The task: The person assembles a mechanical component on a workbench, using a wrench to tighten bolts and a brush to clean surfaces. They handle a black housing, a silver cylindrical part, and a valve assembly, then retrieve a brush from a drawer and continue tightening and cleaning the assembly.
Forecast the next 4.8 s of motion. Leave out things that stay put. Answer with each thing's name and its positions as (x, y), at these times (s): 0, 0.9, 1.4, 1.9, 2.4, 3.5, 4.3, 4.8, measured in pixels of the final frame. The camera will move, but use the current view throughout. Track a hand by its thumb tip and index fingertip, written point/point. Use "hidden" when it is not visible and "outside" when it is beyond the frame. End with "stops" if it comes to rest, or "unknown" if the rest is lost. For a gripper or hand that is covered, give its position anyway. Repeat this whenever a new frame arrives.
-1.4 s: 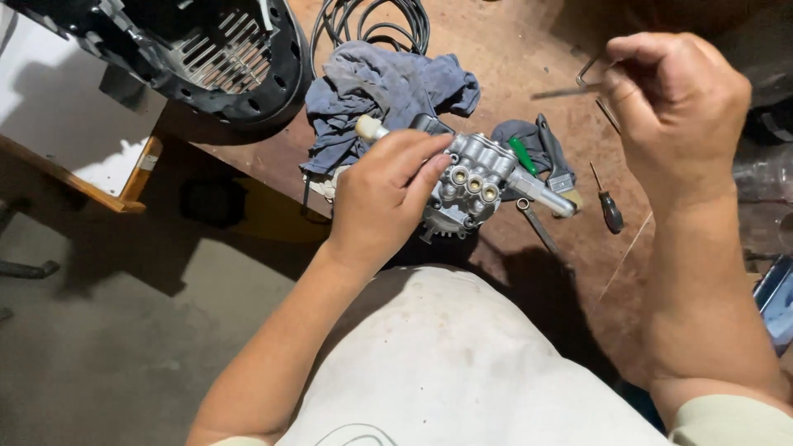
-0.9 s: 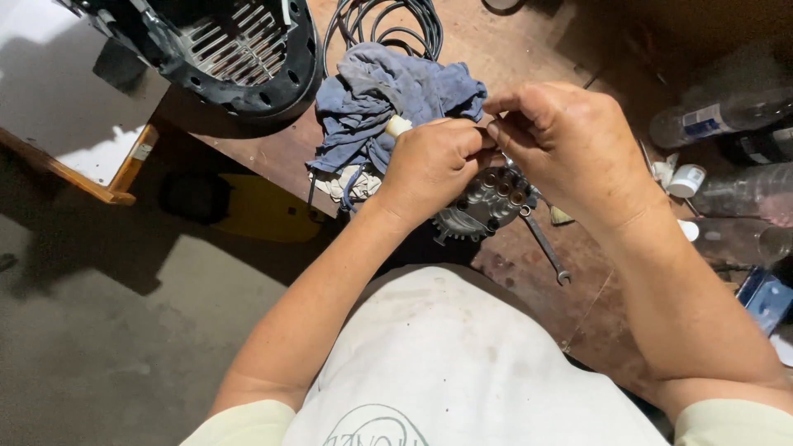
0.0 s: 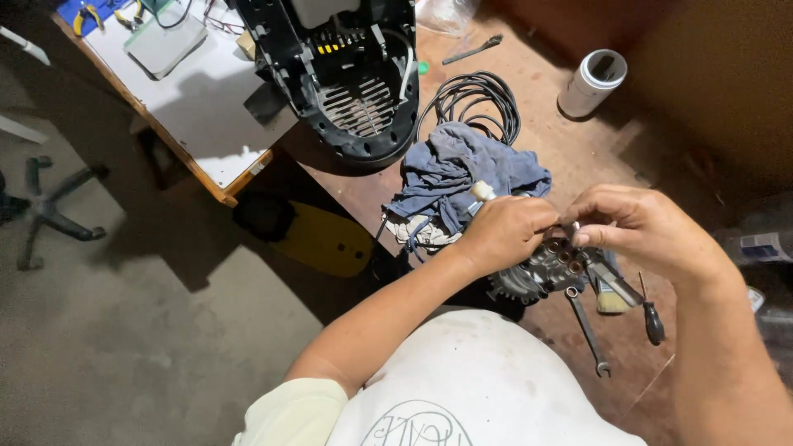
metal hex key: (575, 228) (558, 215) (555, 218) (579, 229) (560, 208) hidden (562, 231) (575, 232)
left hand: (540, 230)/(545, 230) (549, 233)/(541, 230) (554, 233)/(545, 230) (549, 235)/(551, 228) (547, 231)/(541, 232) (538, 235)/(541, 236) (556, 233)/(557, 228) (549, 236)/(554, 233)
right hand: (573, 243)/(566, 226) (566, 202)/(566, 223) (564, 192)/(559, 230) (579, 223)/(551, 224) (571, 206)/(557, 214) (543, 220)/(563, 238) (575, 221)/(591, 250) (578, 245)/(563, 234)

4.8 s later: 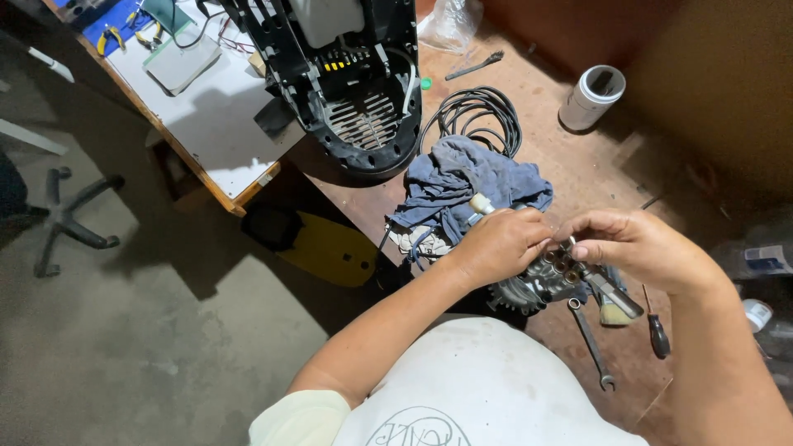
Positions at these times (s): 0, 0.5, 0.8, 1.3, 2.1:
metal hex key: (571, 242) (559, 235) (552, 231) (535, 231) hidden
silver pump valve assembly: (545, 268) (542, 268) (542, 269) (527, 266) (536, 259)
left hand: (546, 245)/(551, 242) (546, 240)/(536, 243) (542, 247)/(540, 242) (507, 279)/(527, 240) (521, 272)/(529, 246)
right hand: (574, 255)/(559, 243) (544, 229)/(560, 224) (554, 238)/(570, 252) (545, 230)/(534, 236) (580, 231)/(570, 238)

